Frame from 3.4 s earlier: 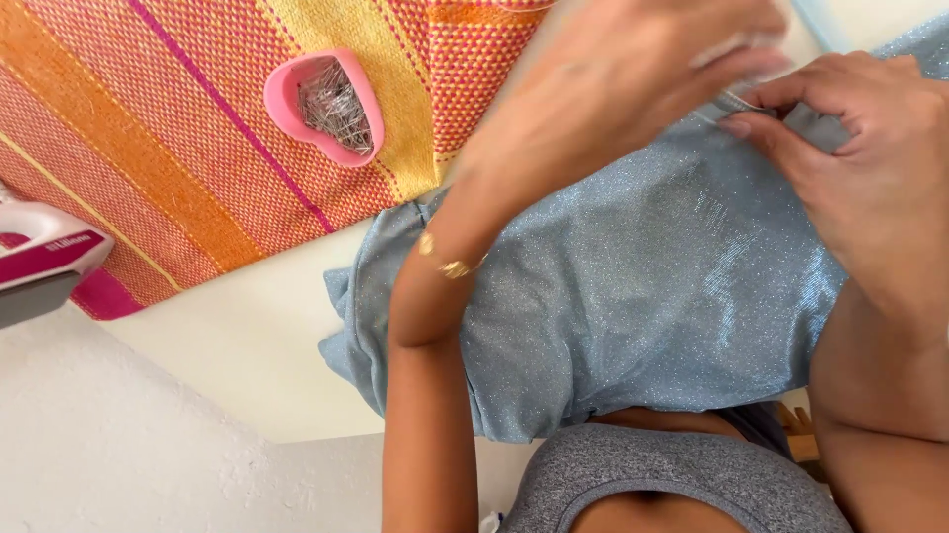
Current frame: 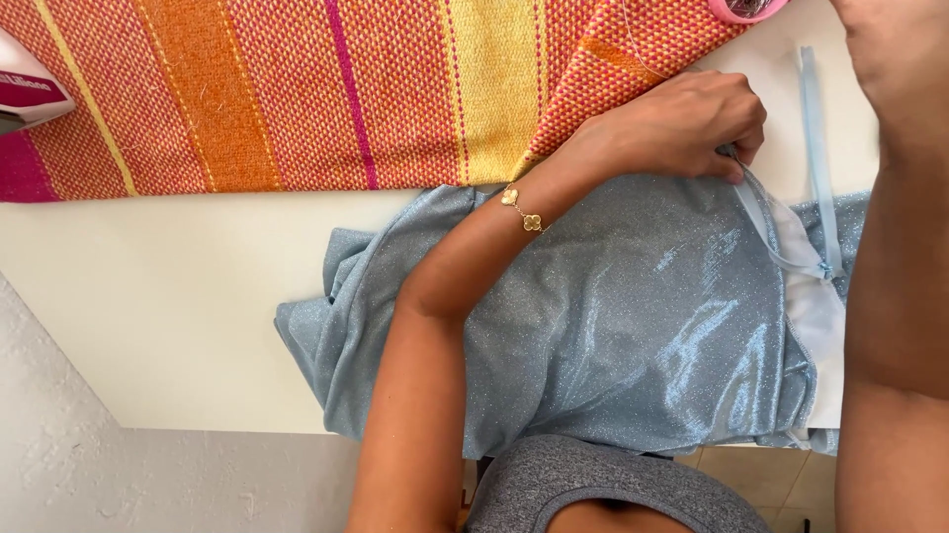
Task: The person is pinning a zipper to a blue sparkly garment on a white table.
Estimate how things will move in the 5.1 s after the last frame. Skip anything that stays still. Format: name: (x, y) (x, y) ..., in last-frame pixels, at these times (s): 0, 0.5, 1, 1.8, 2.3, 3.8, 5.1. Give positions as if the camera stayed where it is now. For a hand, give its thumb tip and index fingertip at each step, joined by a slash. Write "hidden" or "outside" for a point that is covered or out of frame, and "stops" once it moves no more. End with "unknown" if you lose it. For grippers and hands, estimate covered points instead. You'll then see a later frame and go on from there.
blue sparkly garment: (623, 311) (622, 312) (619, 314) (654, 309) (650, 307) (671, 312) (678, 309)
light blue zipper: (816, 266) (818, 271) (824, 282) (839, 272) (848, 266) (863, 265) (869, 269)

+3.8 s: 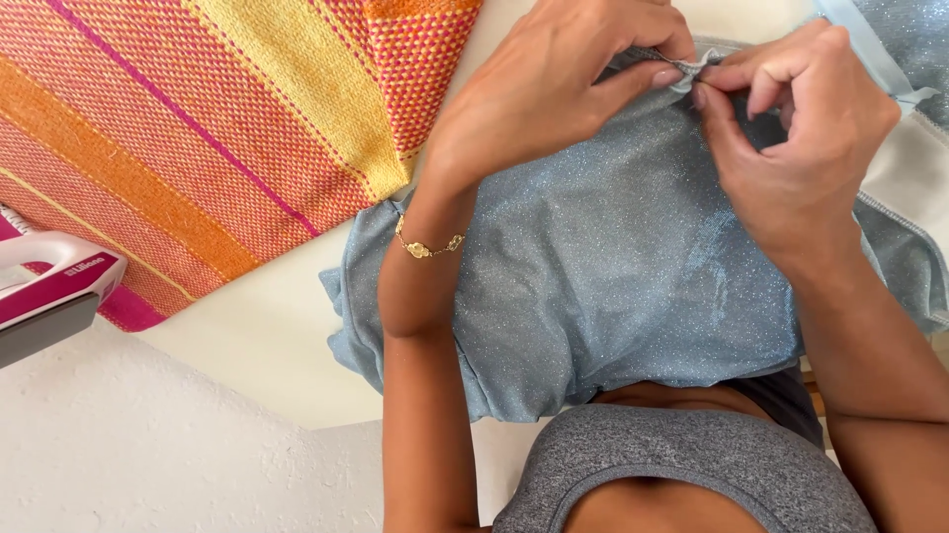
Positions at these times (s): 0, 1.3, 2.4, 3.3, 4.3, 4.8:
blue sparkly garment: (623, 252) (624, 250) (637, 248) (666, 247) (688, 245) (634, 268)
light blue zipper: (897, 86) (904, 92) (729, 82) (825, 98) (867, 130) (857, 161)
left hand: (673, 74)/(675, 73) (643, 63)/(640, 54) (626, 44)/(615, 39) (630, 60)/(624, 56) (645, 37)/(642, 31) (656, 74)/(655, 47)
right hand: (706, 70)/(756, 100) (714, 64)/(738, 54) (738, 102)/(812, 53) (834, 145)/(884, 108) (890, 172)/(912, 158) (685, 103)/(704, 104)

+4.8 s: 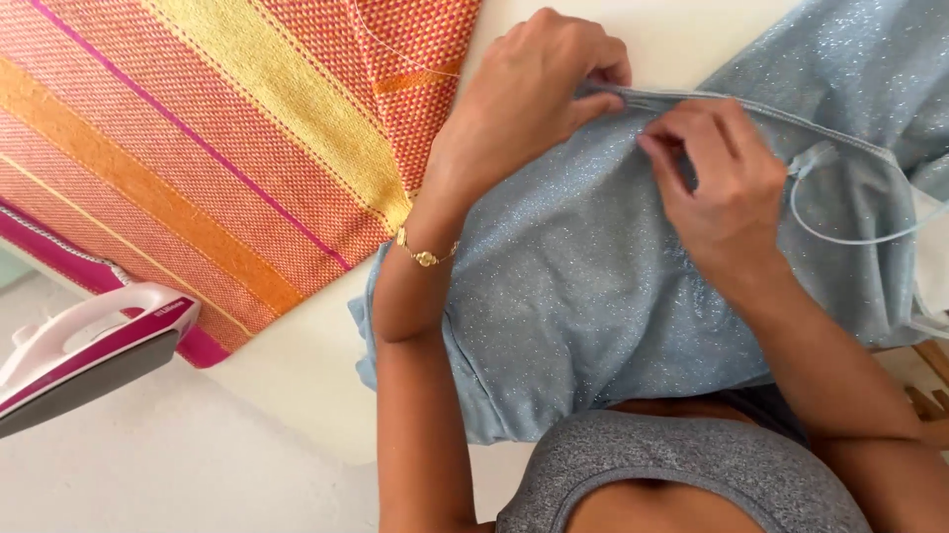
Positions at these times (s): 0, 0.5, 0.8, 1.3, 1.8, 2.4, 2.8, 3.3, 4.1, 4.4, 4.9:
blue sparkly garment: (623, 274) (609, 268) (610, 268) (608, 268) (603, 263) (610, 261) stops
light blue zipper: (804, 160) (783, 227) (788, 240) (644, 116) (642, 110) (644, 117) (643, 118) (637, 115) (631, 108) (632, 116) (634, 127)
left hand: (618, 107)/(612, 87) (619, 112)/(619, 89) (618, 115)/(621, 96) (616, 113)/(616, 93) (609, 109)/(614, 92) (621, 114)/(608, 94) (619, 116)/(611, 110) (617, 109)/(610, 108) (613, 110)/(608, 105) (611, 113)/(611, 102) (616, 122)/(621, 119)
right hand: (648, 128)/(663, 127) (651, 106)/(663, 115) (644, 109)/(660, 116) (641, 131)/(660, 132) (653, 119)/(673, 118) (656, 125)/(674, 127) (662, 129)/(679, 125) (660, 114)/(674, 121) (648, 98)/(664, 112) (651, 103)/(667, 121) (667, 110)/(668, 126)

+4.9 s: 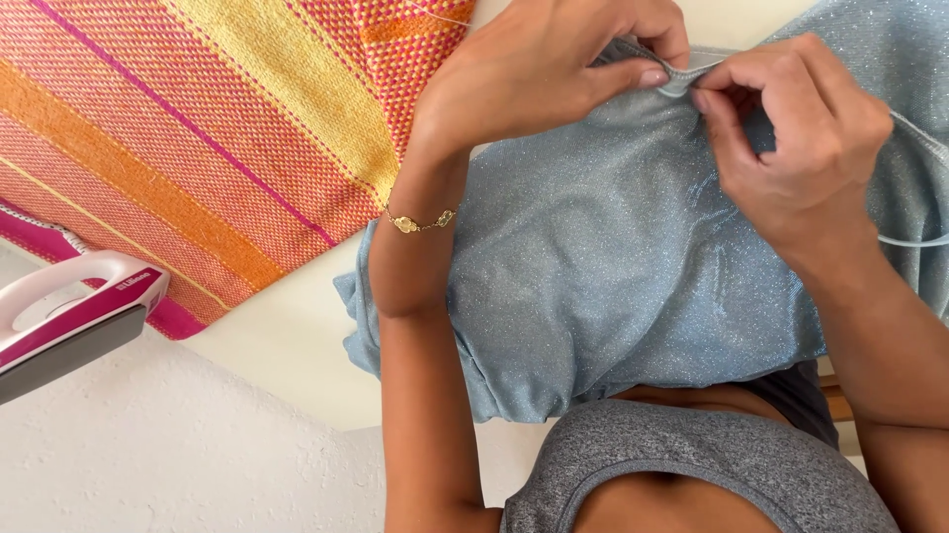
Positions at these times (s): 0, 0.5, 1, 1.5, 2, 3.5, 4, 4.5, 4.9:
blue sparkly garment: (630, 252) (629, 252) (629, 252) (632, 251) (633, 251) (664, 243) stops
light blue zipper: (679, 86) (680, 90) (685, 98) (690, 99) (691, 77) (805, 159) (805, 159) (805, 159) (787, 94)
left hand: (659, 78)/(666, 75) (663, 83)/(675, 80) (673, 90)/(678, 85) (679, 96)/(684, 89) (652, 72)/(654, 66) (701, 162)/(702, 41) (701, 155)/(702, 32) (701, 165)/(703, 51) (699, 161)/(697, 52)
right hand: (716, 65)/(717, 86) (701, 64)/(722, 87) (694, 72)/(723, 85) (694, 77)/(723, 92) (684, 87)/(726, 82) unknown

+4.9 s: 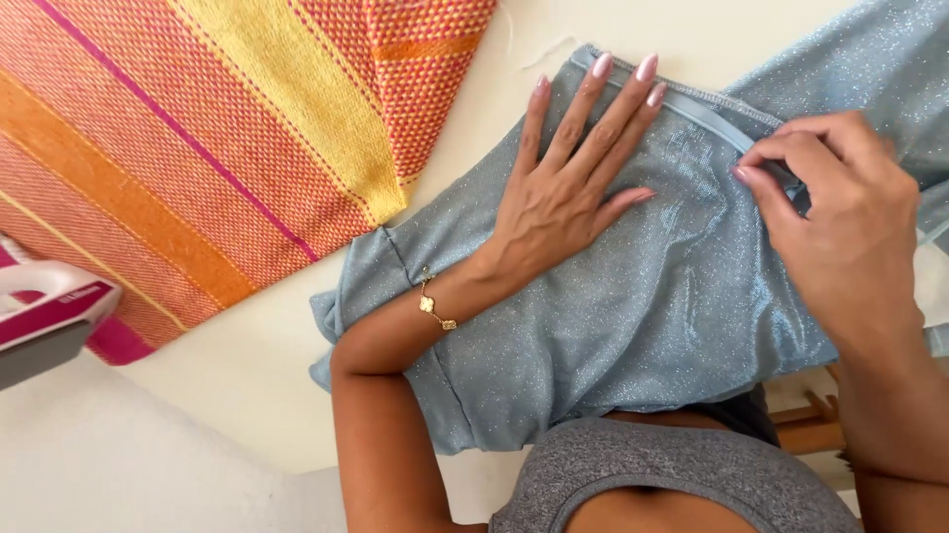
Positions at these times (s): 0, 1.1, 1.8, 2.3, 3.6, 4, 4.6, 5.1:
blue sparkly garment: (638, 266) (638, 266) (628, 282) (633, 286) (611, 282) stops
light blue zipper: (734, 136) (735, 105) (758, 106) (778, 103) (759, 127) (736, 125) stops
metal straight pin: hidden (681, 170) (681, 171) (685, 157) (674, 182) (686, 160) (695, 150) (687, 151)
left hand: (663, 192)/(660, 99) (675, 204)/(677, 111) (693, 107)/(662, 82) (698, 95)/(672, 98) (684, 103)/(671, 99) (694, 96)/(674, 97) (692, 125)/(676, 109) (693, 114)/(681, 111)
right hand: (741, 168)/(754, 155) (691, 168)/(705, 159) (700, 161)/(707, 164) (704, 153)/(711, 157) (687, 173)/(696, 176) (703, 155)/(716, 157) (715, 142)/(725, 150) (713, 143)/(718, 153)

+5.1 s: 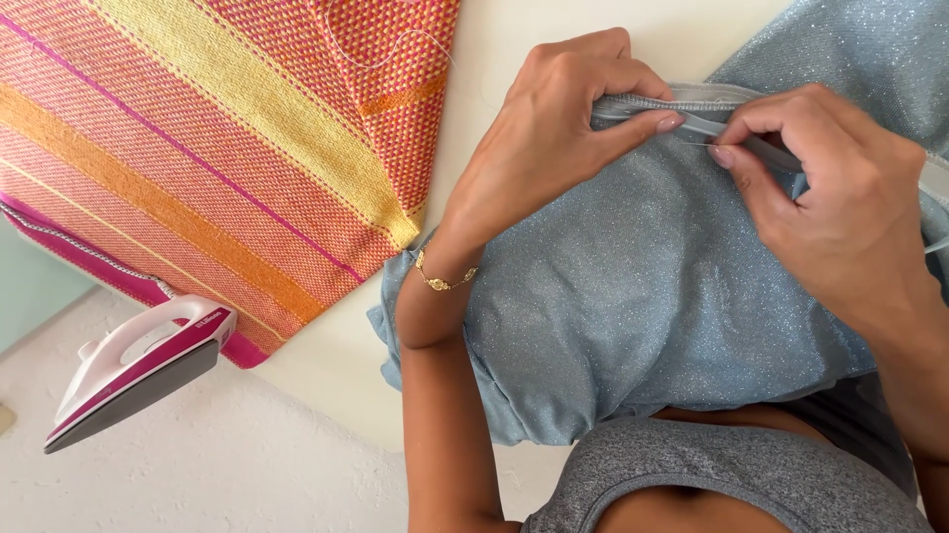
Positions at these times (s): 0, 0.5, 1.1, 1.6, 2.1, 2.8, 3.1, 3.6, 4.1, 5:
light blue zipper: (709, 127) (701, 121) (696, 115) (684, 117) (680, 121) (682, 133) (683, 139) (689, 149) (692, 150) (732, 137)
metal straight pin: (695, 144) (678, 161) hidden hidden hidden hidden hidden hidden hidden hidden
left hand: (677, 114)/(667, 110) (678, 107)/(666, 105) (671, 108)/(661, 104) (667, 125)/(659, 119) (668, 129)/(658, 125) (668, 118)/(663, 122) (677, 125)/(671, 133) (688, 132)/(690, 138) (688, 134)/(692, 140) (663, 102)/(665, 113)
right hand: (727, 130)/(730, 143) (709, 163)/(716, 169) (712, 113)/(731, 123) (698, 110)/(707, 123) (696, 101)/(703, 115) (703, 117)/(713, 133) (705, 113)/(714, 129) (691, 134)/(716, 128) (694, 139)/(727, 142) (713, 147)/(763, 112)

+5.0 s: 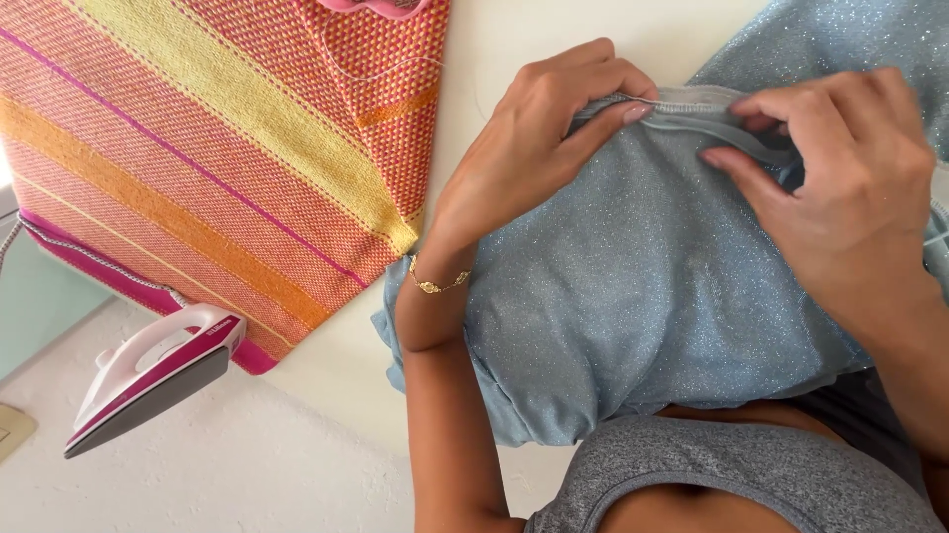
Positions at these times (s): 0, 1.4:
blue sparkly garment: (652, 281) (674, 282)
light blue zipper: (719, 132) (778, 176)
left hand: (646, 100)/(650, 111) (750, 163)/(728, 103)
right hand: (704, 143)/(751, 107) (725, 142)/(755, 117)

